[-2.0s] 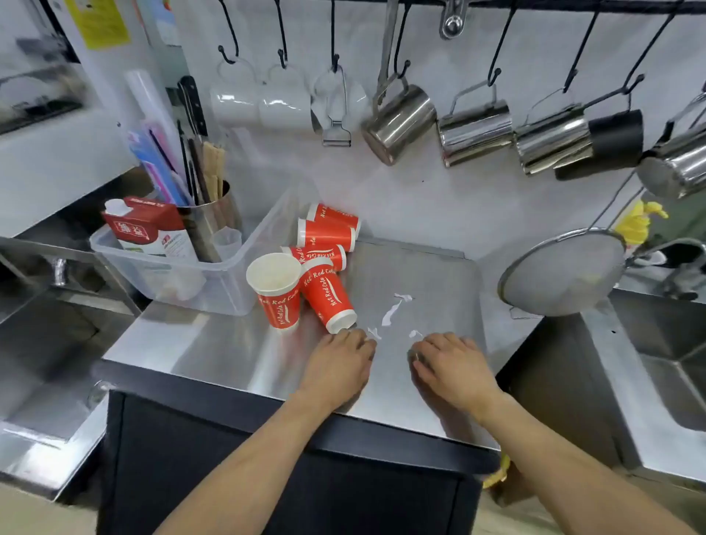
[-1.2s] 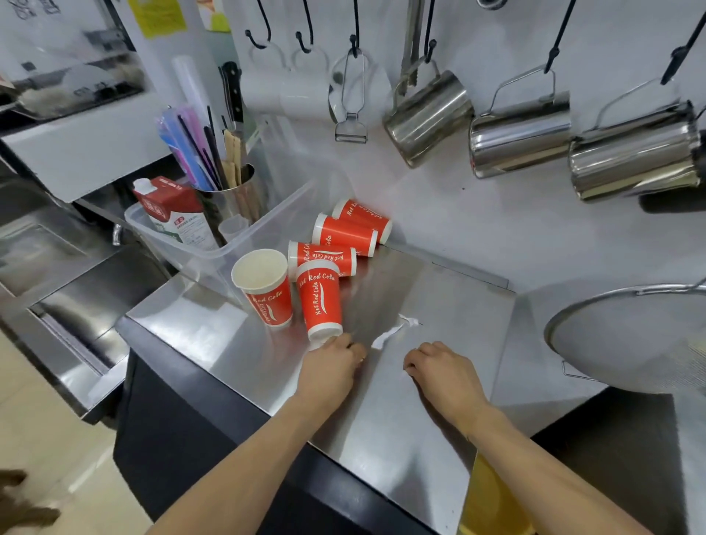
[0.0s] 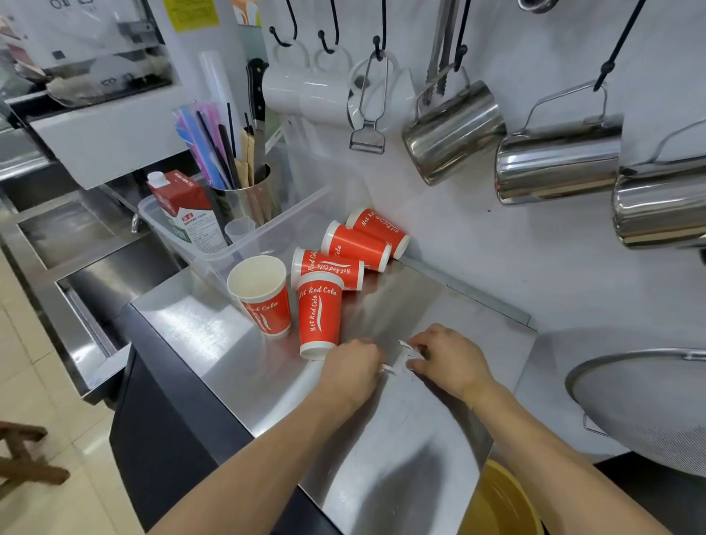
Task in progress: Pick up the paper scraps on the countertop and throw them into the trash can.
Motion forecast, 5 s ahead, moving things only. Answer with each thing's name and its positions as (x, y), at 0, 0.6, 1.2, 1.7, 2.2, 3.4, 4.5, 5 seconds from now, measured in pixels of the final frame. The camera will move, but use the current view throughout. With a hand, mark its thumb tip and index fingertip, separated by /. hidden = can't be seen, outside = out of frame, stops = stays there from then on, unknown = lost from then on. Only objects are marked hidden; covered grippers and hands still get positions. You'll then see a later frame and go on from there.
small white paper scrap: (387, 368) (375, 399) (361, 437) outside outside hidden hidden hidden
long white paper scrap: (404, 357) (396, 367) (408, 447) outside outside hidden hidden hidden
left hand: (370, 359)/(376, 358) (361, 368)/(372, 352) (354, 430)/(350, 435) outside outside unknown
right hand: (407, 358)/(410, 355) (411, 361)/(411, 364) (414, 445)/(422, 444) outside outside unknown

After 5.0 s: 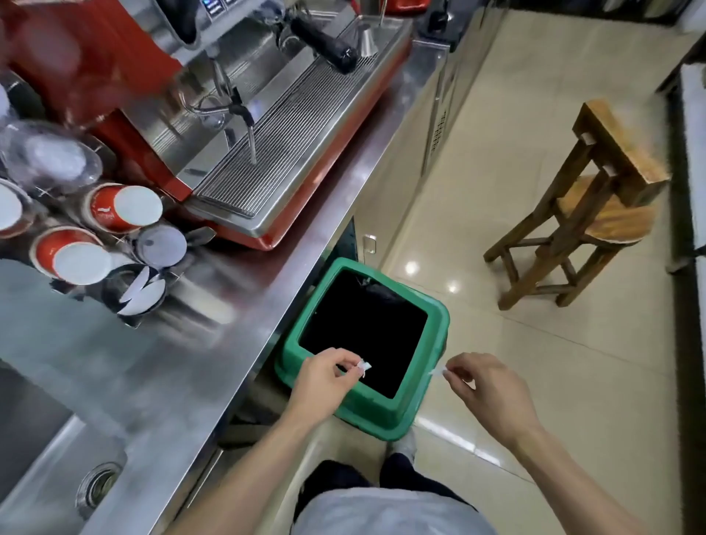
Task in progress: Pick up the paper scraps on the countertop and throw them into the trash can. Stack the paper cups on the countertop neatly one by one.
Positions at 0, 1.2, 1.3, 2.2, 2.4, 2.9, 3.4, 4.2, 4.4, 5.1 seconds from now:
small white paper scrap: (365, 367) (355, 335) (355, 335) hidden hidden hidden hidden hidden hidden hidden
long white paper scrap: (438, 371) (379, 341) (378, 341) hidden hidden hidden hidden hidden hidden hidden
left hand: (362, 367)/(362, 367) (350, 334)/(352, 336) (350, 333)/(353, 335) (350, 334)/(346, 325) (344, 330)/(338, 319) (307, 329)/(295, 301) (267, 421)/(236, 390) outside outside unknown
right hand: (445, 370)/(449, 377) (386, 337)/(389, 339) (387, 337)/(389, 339) (379, 335)/(389, 332) (378, 327)/(388, 324) (374, 315)/(377, 303) (326, 369)/(319, 343) outside outside unknown

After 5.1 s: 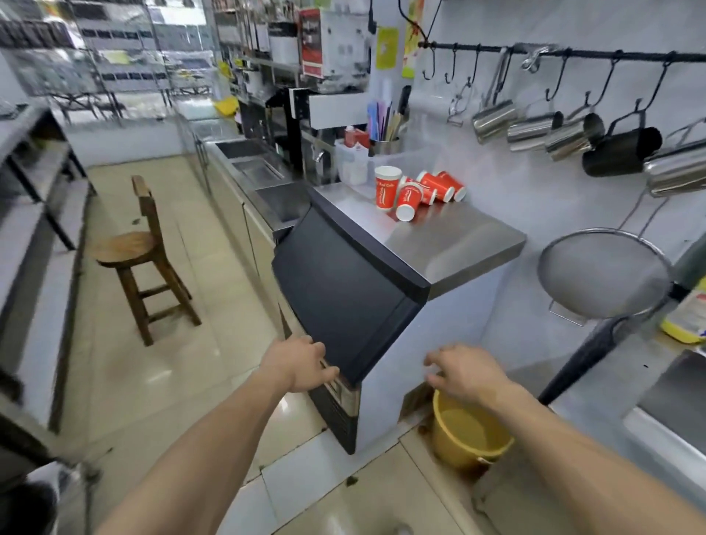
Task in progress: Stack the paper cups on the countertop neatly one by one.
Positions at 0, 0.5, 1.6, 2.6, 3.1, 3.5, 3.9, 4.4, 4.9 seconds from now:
red paper cup: (386, 189) (386, 189) (386, 189) (385, 193) (388, 191) (390, 191) (388, 196) (398, 211) (403, 220)
red paper cup: (408, 200) (408, 200) (408, 200) (407, 199) (416, 204) (427, 216) (427, 220) (418, 230) (413, 229)
left hand: (336, 366)/(317, 356) (349, 294)/(334, 285) (366, 196)/(368, 188) (400, 185)/(401, 169) (398, 185)/(400, 169) (393, 182)/(392, 167) (383, 179)/(380, 177) (400, 200)/(403, 196) (411, 209)/(413, 205)
right hand: (420, 363)/(420, 356) (409, 281)/(411, 282) (410, 207)/(418, 209) (398, 200)/(420, 191) (405, 205)/(429, 200) (413, 224)/(434, 210) (417, 235)/(432, 205) (411, 241)/(423, 214) (396, 233)/(412, 213)

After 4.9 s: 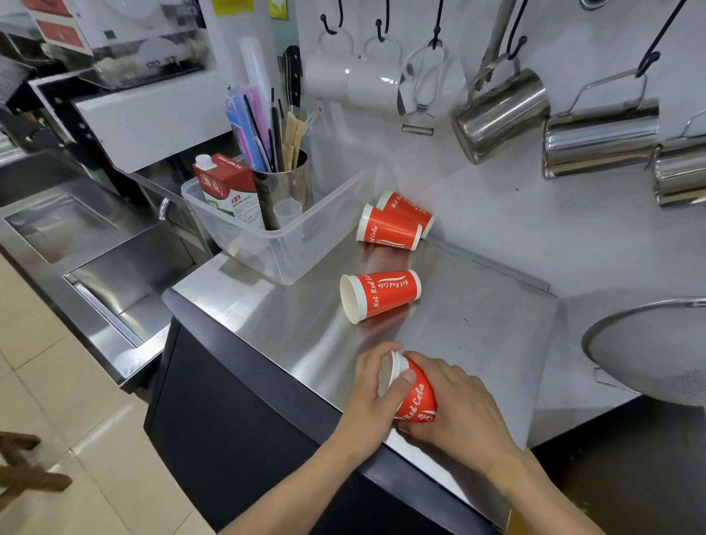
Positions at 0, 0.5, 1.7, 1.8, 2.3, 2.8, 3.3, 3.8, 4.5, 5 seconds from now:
red paper cup: (392, 377) (408, 361) (416, 336) (414, 337) hidden hidden hidden hidden hidden hidden
red paper cup: (417, 394) (435, 376) (441, 352) (440, 352) (431, 366) (412, 375) (414, 361) (444, 335) stops
red paper cup: (381, 293) (381, 282) (363, 307) (361, 316) (374, 354) (382, 360) (387, 347) (415, 320) stops
red paper cup: (388, 228) (388, 228) (388, 228) (388, 228) (388, 228) (388, 228) (388, 228) (388, 228) (390, 238) (385, 249)
left hand: (413, 375)/(406, 347) (385, 308)/(355, 262) (334, 286)/(331, 264) (328, 293)/(329, 272) (357, 331)/(357, 307) (386, 347)/(386, 323) (397, 333)/(398, 315) (371, 259)/(367, 230) (359, 249)/(371, 211) (373, 267)/(363, 230)
right hand: (393, 427)/(404, 356) (410, 409)/(433, 337) (417, 385)/(438, 320) (417, 386)/(437, 320) (408, 405)/(424, 328) (393, 414)/(404, 334) (396, 395)/(408, 323) (422, 363)/(445, 306) stops

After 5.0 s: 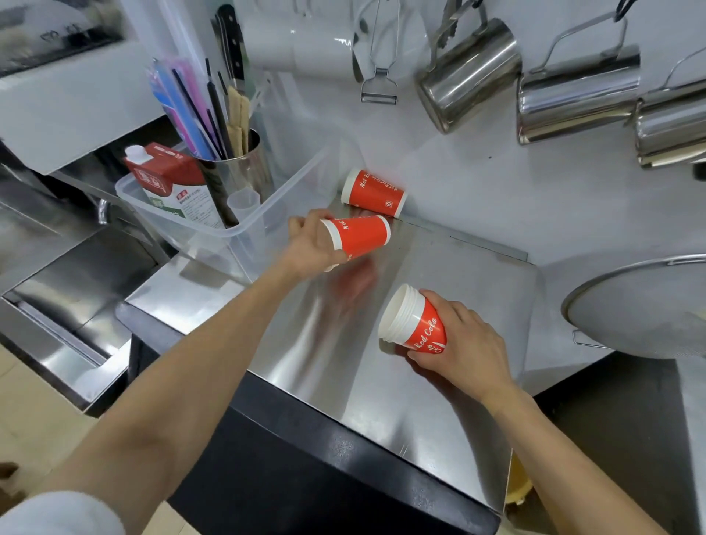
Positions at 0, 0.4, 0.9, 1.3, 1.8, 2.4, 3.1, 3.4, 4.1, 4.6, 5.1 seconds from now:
red paper cup: (426, 325) (421, 346) (421, 365) (406, 377) (421, 350) (445, 314) (442, 315) (440, 316) (437, 326) (438, 360) (440, 405)
red paper cup: (394, 312) (386, 335) hidden hidden hidden hidden hidden hidden hidden hidden hidden
red paper cup: (356, 236) (334, 320) (351, 371) (363, 378) (382, 339) (418, 289) (417, 290) (415, 294) (405, 312) (397, 350) hidden
red paper cup: (374, 193) (374, 193) (374, 193) (374, 193) (374, 193) (380, 193) (390, 210) (380, 222) (345, 282) (346, 335) (358, 389)
left hand: (346, 256)/(331, 216) (312, 291)/(308, 261) (342, 339)/(345, 305) (375, 355)/(377, 323) (372, 297)/(374, 286) (370, 193)/(347, 177) (372, 240)/(361, 198) (363, 252)/(352, 212) (328, 270)/(314, 244) (304, 297)/(311, 279) (331, 347)/(342, 327)
right hand: (406, 355)/(428, 293) (405, 376)/(417, 311) (402, 399)/(413, 328) (391, 411)/(396, 335) (404, 387)/(419, 313) (425, 337)/(456, 284) (423, 339)/(453, 286) (422, 342)/(451, 288) (419, 356)/(441, 296) (416, 398)/(436, 324) (416, 448)/(431, 356)

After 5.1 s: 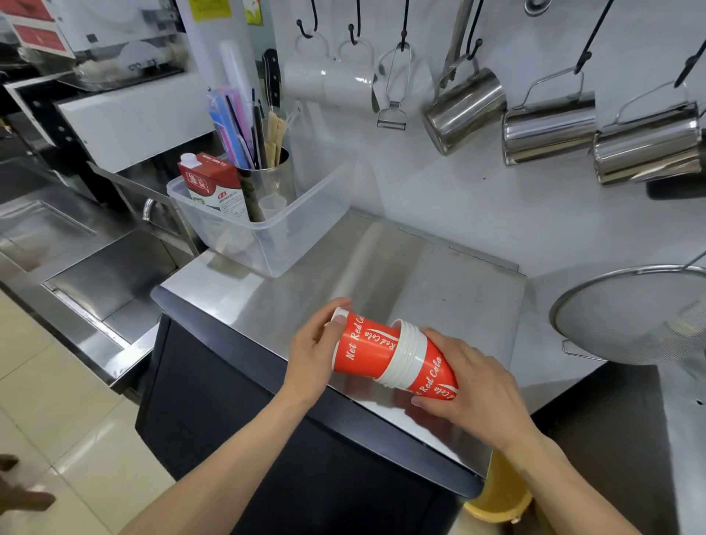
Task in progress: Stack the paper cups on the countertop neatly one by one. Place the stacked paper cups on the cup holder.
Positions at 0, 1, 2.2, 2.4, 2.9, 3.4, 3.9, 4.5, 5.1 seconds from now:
red paper cup: (432, 371) (449, 395) outside outside outside outside hidden hidden outside
red paper cup: (365, 346) (429, 385) (425, 500) outside outside hidden hidden hidden hidden
left hand: (343, 316)/(353, 304) (408, 359)/(414, 338) (411, 505)/(416, 444) outside/(444, 496) outside outside unknown
right hand: (411, 407)/(426, 330) (431, 433)/(435, 347) outside/(464, 504) outside outside outside unknown

